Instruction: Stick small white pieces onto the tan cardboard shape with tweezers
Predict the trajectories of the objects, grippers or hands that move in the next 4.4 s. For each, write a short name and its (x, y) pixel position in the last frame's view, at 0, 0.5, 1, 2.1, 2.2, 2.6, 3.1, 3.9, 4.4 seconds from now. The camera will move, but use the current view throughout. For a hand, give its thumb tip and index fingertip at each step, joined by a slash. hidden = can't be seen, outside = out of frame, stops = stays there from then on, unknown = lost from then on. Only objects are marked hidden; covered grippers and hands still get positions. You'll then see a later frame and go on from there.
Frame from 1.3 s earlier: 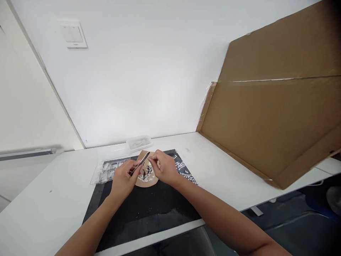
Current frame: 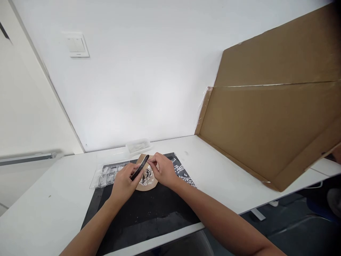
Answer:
long black tweezers-like tool: (140, 167) (138, 163) (134, 157) (132, 151) (138, 156) (138, 157) (143, 159) stops
small white piece: (148, 161) (151, 157) (151, 159) (153, 155) (153, 156) (152, 156) (152, 157) (150, 158) (147, 162)
left hand: (142, 171)/(142, 166) (138, 168)/(140, 160) (131, 163)/(133, 163) (129, 162)/(130, 160) (131, 163)/(133, 160) (133, 165)/(134, 161) (137, 167)/(139, 163) stops
right hand: (150, 162)/(151, 164) (153, 158)/(154, 161) (152, 160)/(154, 162) (154, 156)/(156, 159) (154, 155)/(156, 159) (154, 156)/(154, 158) (153, 157)/(154, 160) (152, 158)/(153, 161) (149, 162)/(151, 164)

